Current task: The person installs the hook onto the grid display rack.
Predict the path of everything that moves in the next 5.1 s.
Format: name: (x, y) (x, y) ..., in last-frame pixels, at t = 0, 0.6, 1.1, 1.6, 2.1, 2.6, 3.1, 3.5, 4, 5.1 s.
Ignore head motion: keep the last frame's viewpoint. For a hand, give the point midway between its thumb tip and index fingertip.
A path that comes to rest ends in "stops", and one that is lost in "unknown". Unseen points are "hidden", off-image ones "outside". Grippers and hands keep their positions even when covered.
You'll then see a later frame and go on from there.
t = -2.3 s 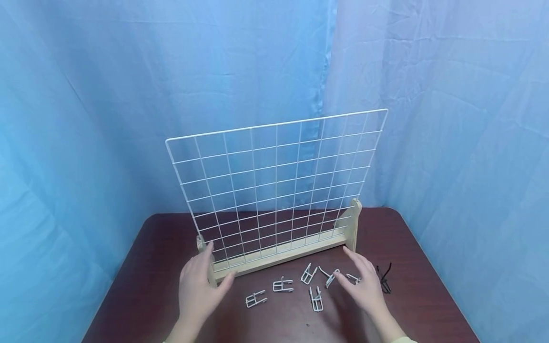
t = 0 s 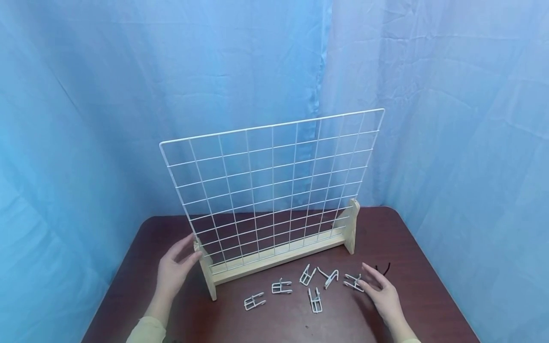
white metal grid hook: (353, 282) (353, 282) (353, 282) (354, 282) (354, 279) (353, 272) (351, 264) (349, 257) (346, 246) (341, 219)
right hand: (364, 269) (362, 270) (361, 271) (361, 272) (364, 271) (365, 267) (365, 264) (365, 258) (361, 251) (357, 228)

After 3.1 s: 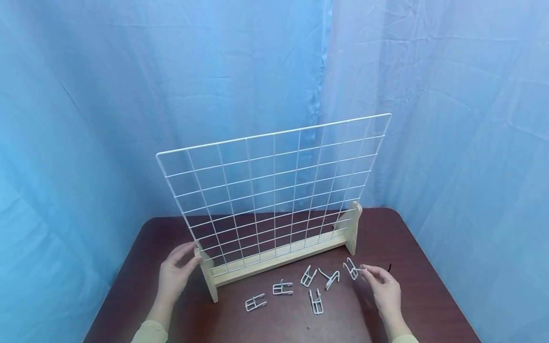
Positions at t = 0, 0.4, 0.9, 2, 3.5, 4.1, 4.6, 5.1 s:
white metal grid hook: (352, 269) (350, 261) (347, 252) (342, 226) (346, 195) (342, 195) stops
right hand: (366, 266) (366, 261) (362, 254) (358, 232) (361, 203) (356, 201) (354, 203) (352, 205)

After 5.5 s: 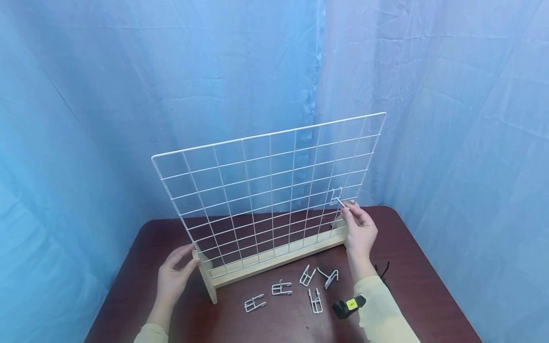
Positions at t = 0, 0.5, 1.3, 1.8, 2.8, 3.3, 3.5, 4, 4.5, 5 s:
right hand: (349, 205) (349, 211) (349, 235) (348, 246) (338, 268) (330, 277) (328, 280) (324, 286) (321, 292) (320, 293)

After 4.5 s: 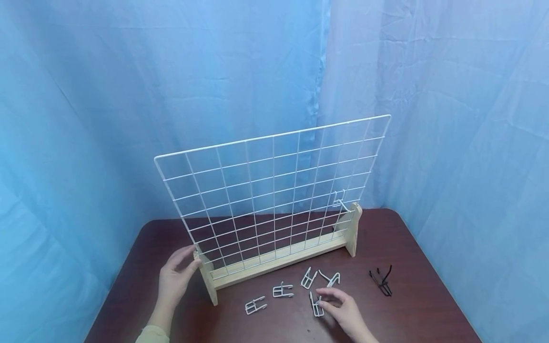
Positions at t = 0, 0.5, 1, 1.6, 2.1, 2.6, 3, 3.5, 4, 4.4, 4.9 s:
white metal grid hook: (317, 304) (316, 305) (314, 301) (321, 285) (321, 274) (321, 262) (319, 255) (319, 243) (322, 233) (323, 225) (325, 215)
right hand: (322, 294) (321, 296) (323, 293) (331, 280) (333, 271) (332, 261) (331, 254) (332, 243) (335, 236) (336, 228) (338, 219)

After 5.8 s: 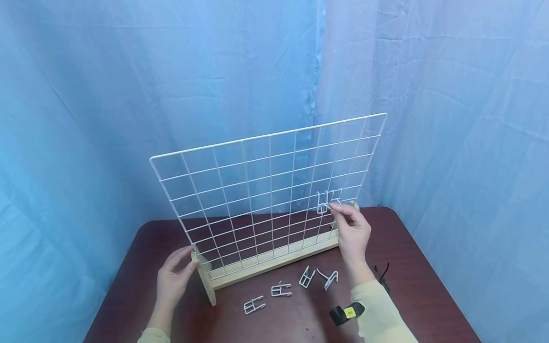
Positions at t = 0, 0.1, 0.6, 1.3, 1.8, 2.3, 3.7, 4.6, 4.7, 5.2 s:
right hand: (336, 206) (335, 206) (334, 204) (331, 206) (331, 207) (331, 210) (332, 234) (312, 262) (309, 265) (299, 274)

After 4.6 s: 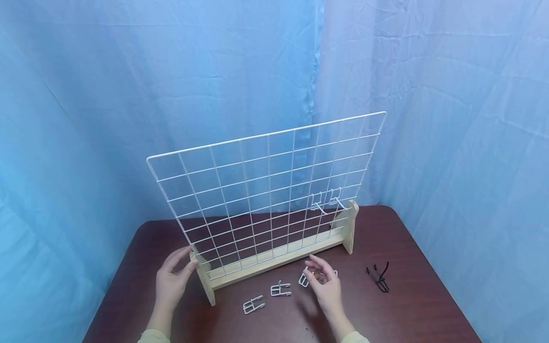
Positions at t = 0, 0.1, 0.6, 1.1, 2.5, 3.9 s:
right hand: (311, 262) (309, 264) (298, 274) (289, 281) (293, 290) (299, 286)

